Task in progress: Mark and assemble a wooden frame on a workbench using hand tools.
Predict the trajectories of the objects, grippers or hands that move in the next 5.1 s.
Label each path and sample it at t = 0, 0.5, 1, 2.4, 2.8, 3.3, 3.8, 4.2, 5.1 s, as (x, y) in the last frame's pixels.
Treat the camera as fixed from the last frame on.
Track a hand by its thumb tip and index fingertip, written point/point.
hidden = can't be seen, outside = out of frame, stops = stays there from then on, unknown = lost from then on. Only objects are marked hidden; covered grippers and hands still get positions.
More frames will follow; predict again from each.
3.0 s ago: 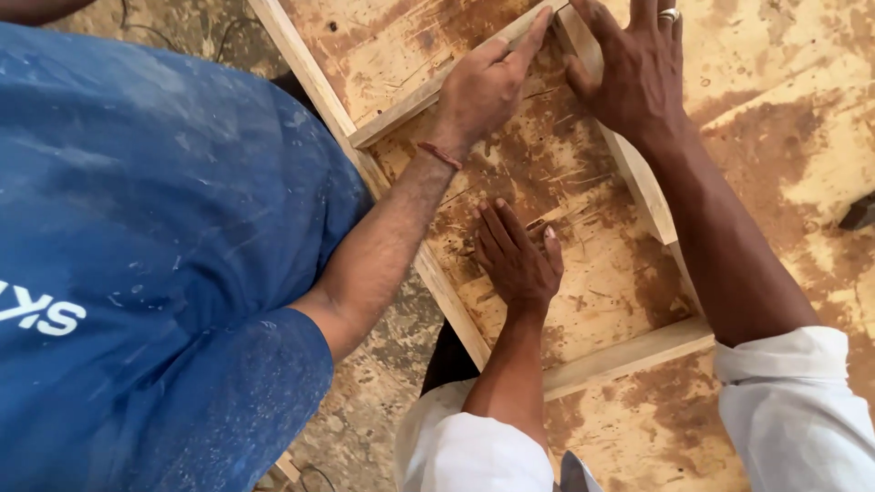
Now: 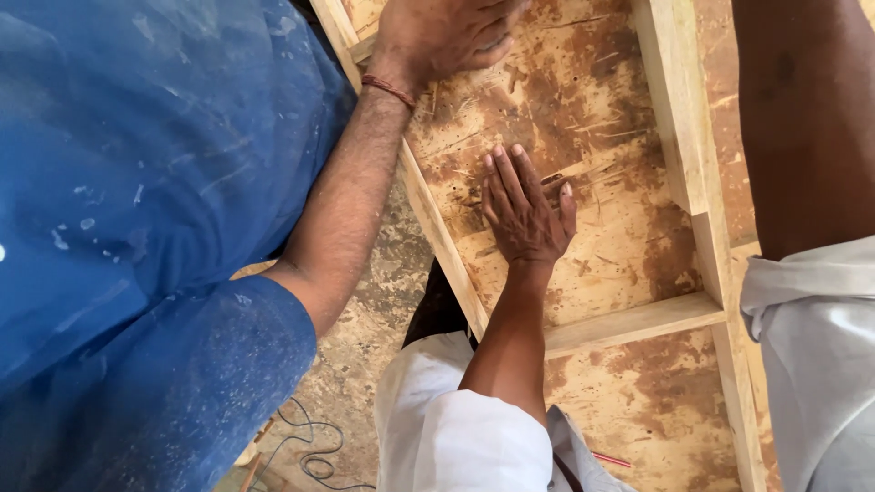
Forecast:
left hand: (563, 186)/(514, 148) (565, 192)/(516, 153) (569, 185)/(514, 146) (575, 181)/(519, 144) (579, 178)/(522, 143) (580, 180)/(523, 143) (577, 179)/(522, 142) (577, 173)/(523, 135) (585, 175)/(532, 142)

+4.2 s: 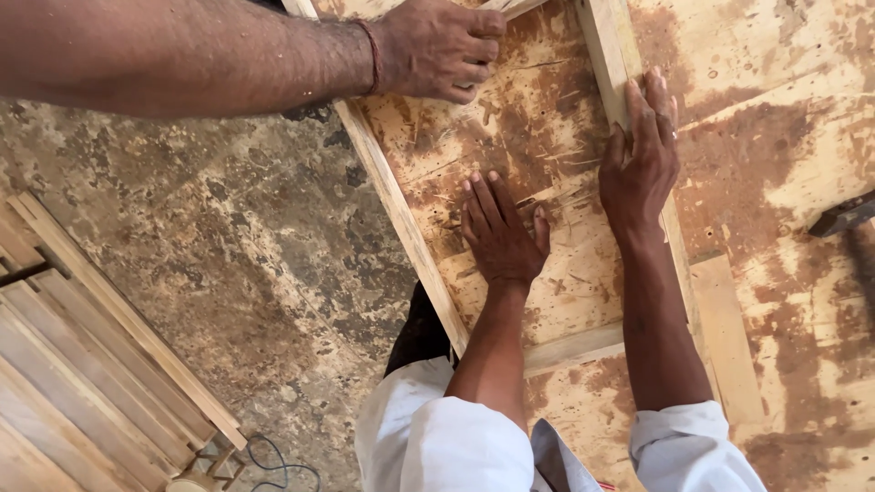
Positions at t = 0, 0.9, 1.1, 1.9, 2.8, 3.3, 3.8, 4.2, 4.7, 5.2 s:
small black plastic bracket: hidden hidden hidden hidden hidden hidden outside outside outside (651, 430)
left hand: (538, 209)/(490, 175) (544, 211)/(498, 180) (534, 203)/(488, 176) (548, 163)/(488, 145) (403, 127)/(433, 122) (512, 113)/(532, 109) (604, 95)/(617, 88) (633, 290)/(646, 269) outside/(690, 490) (643, 450)/(647, 426)
right hand: (627, 127)/(630, 84) (625, 157)/(635, 121) (630, 211)/(653, 176) (595, 388)/(615, 371) outside outside outside outside outside outside/(696, 487)

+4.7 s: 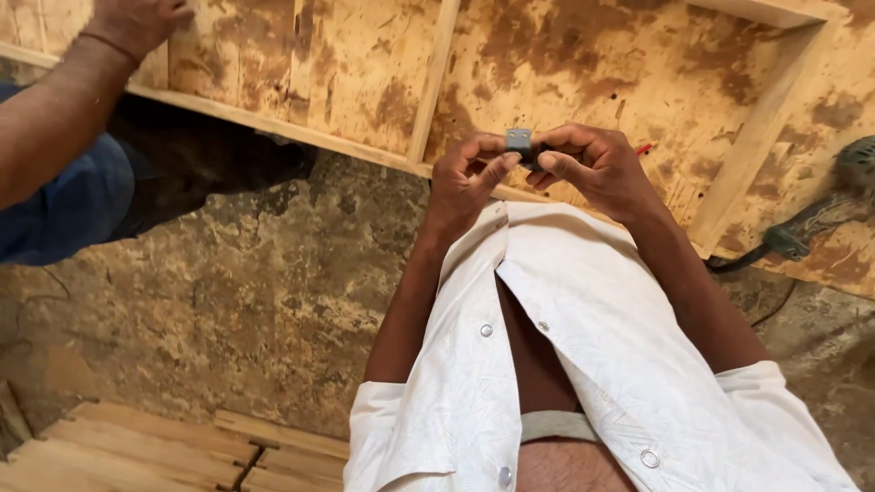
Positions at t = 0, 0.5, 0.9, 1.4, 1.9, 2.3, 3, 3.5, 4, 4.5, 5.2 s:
small black plastic bracket: (518, 142) (446, 140) (457, 150) (453, 172) outside stops
small black plastic bracket: (536, 156) (541, 157) (538, 178) (492, 162) (515, 175) (492, 166) (446, 169) (467, 170) (463, 146) (487, 111) (471, 103)
left hand: (512, 158)/(509, 146) (437, 152)/(441, 140) (445, 158)/(449, 145) (417, 181)/(439, 183) (397, 179)/(391, 175) (475, 189)/(466, 170) (438, 169)/(435, 156) (458, 170)/(457, 158) (458, 150)/(465, 148) (464, 139)/(452, 122) (460, 101)/(459, 97)
right hand: (548, 155)/(536, 145) (550, 146)/(545, 149) (514, 147)/(513, 159) (462, 173)/(462, 169) (505, 160)/(493, 152) (511, 129)/(469, 141) (486, 161)/(477, 151) (472, 169)/(472, 158) (475, 149)/(471, 142) (492, 108)/(492, 100) (474, 117)/(480, 92)

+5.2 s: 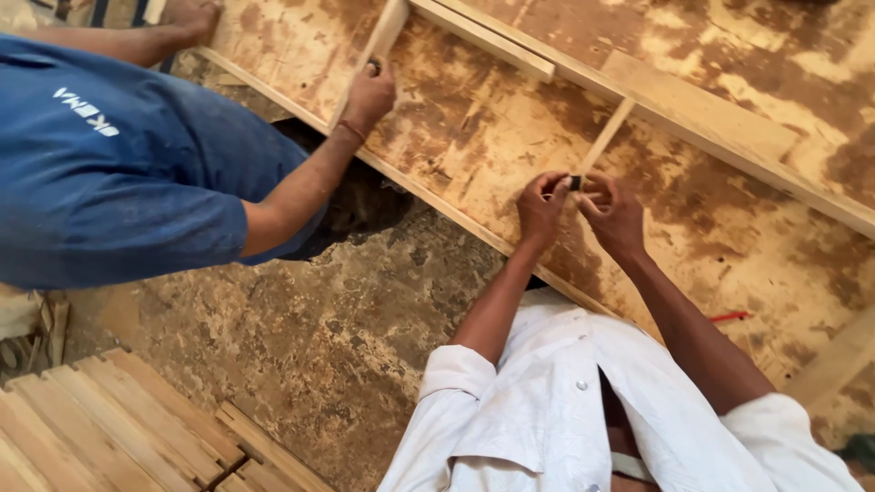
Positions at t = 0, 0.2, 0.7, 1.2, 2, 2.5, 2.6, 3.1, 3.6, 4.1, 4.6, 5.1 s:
small black plastic bracket: (576, 183) (569, 180) (576, 184) (585, 162) (583, 168) (587, 205) (589, 198) (587, 190) (593, 175) (589, 162) (587, 166) (583, 171)
left hand: (566, 179)/(565, 174) (563, 175)/(559, 172) (566, 188)/(568, 180) (557, 178)/(558, 153) (559, 181)/(559, 154) (444, 171)/(438, 153) (441, 171)/(432, 153) (439, 163)/(438, 157) (435, 156)/(431, 157) (433, 141)/(429, 144) (434, 143)/(431, 148) (430, 151)/(429, 155)
right hand: (576, 197)/(587, 176) (582, 206)/(592, 189) (592, 188)/(593, 177) (597, 168)/(595, 155) (590, 169)/(592, 160) (586, 203)/(598, 201) (587, 197)/(600, 196) (586, 189)/(599, 185) (600, 169)/(598, 172) (596, 162)/(596, 165) (599, 164)/(603, 156) (586, 170)/(588, 160)

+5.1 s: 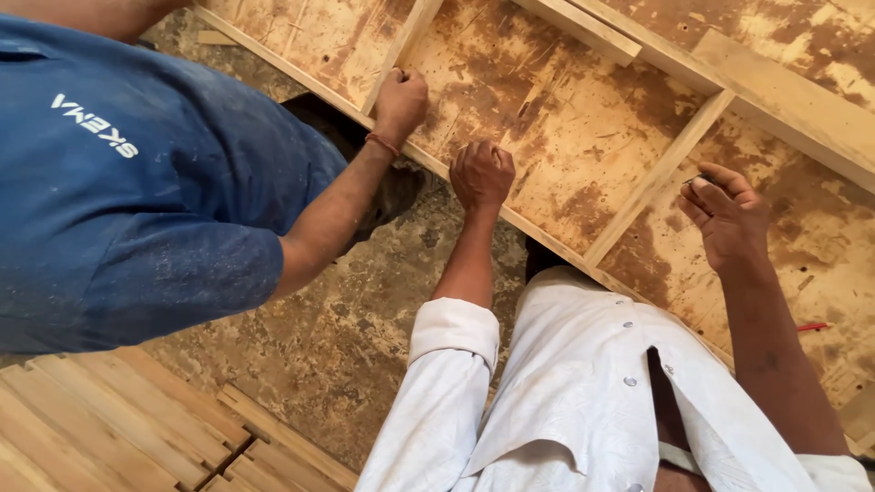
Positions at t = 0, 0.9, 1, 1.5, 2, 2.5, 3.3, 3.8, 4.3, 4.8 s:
small black plastic bracket: (693, 183) (701, 103) (700, 86) (681, 88) (664, 83) (654, 98) (696, 111) (689, 116) (672, 118) (675, 117)
left hand: (495, 149)/(491, 152) (478, 125)/(475, 125) (475, 124)/(473, 126) (474, 120)/(473, 130) (555, 141)/(551, 129) (574, 167)/(570, 177) (605, 174)/(594, 211) (602, 174)/(585, 216) (593, 179)/(573, 213) (592, 177)/(582, 216)
right hand: (699, 184)/(699, 169) (709, 103)/(712, 91) (711, 89)/(714, 77) (690, 86)/(691, 78) (655, 83)/(657, 72) (664, 86)/(661, 86) (704, 104)/(693, 105) (700, 111)/(690, 109) (690, 111)/(681, 105) (687, 112)/(680, 106)

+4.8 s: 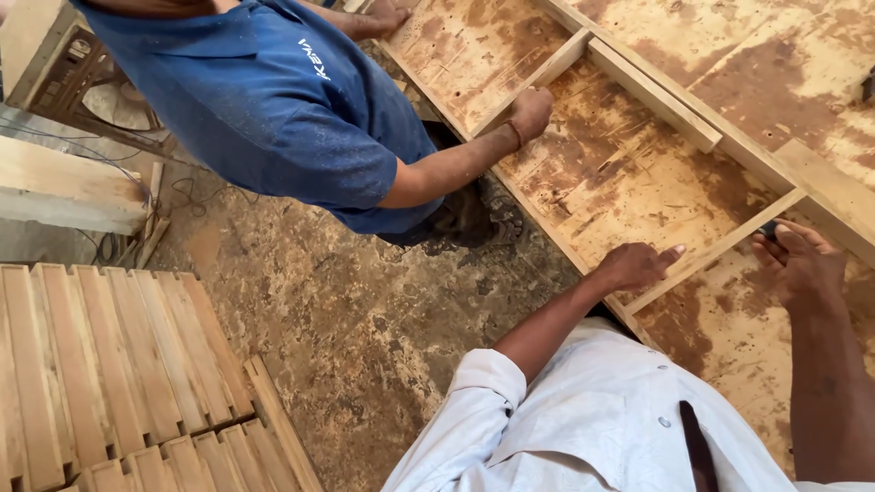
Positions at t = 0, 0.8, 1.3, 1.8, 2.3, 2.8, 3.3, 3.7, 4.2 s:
small black plastic bracket: (770, 230) (737, 221) hidden hidden hidden hidden (827, 265) (789, 219) (779, 219)
small black plastic bracket: hidden hidden hidden hidden hidden outside (671, 233) (657, 251) (659, 255)
left hand: (682, 249)/(653, 284) (657, 249)/(623, 267) (818, 247)/(826, 226) outside outside outside (674, 234)/(682, 221) (658, 253)/(666, 245) (665, 244)/(667, 235)
right hand: (783, 228)/(778, 222) (762, 220)/(748, 217) (731, 212)/(744, 202) (836, 337)/(874, 336) outside outside (828, 270)/(826, 273) (791, 223)/(785, 222) (781, 223)/(772, 220)

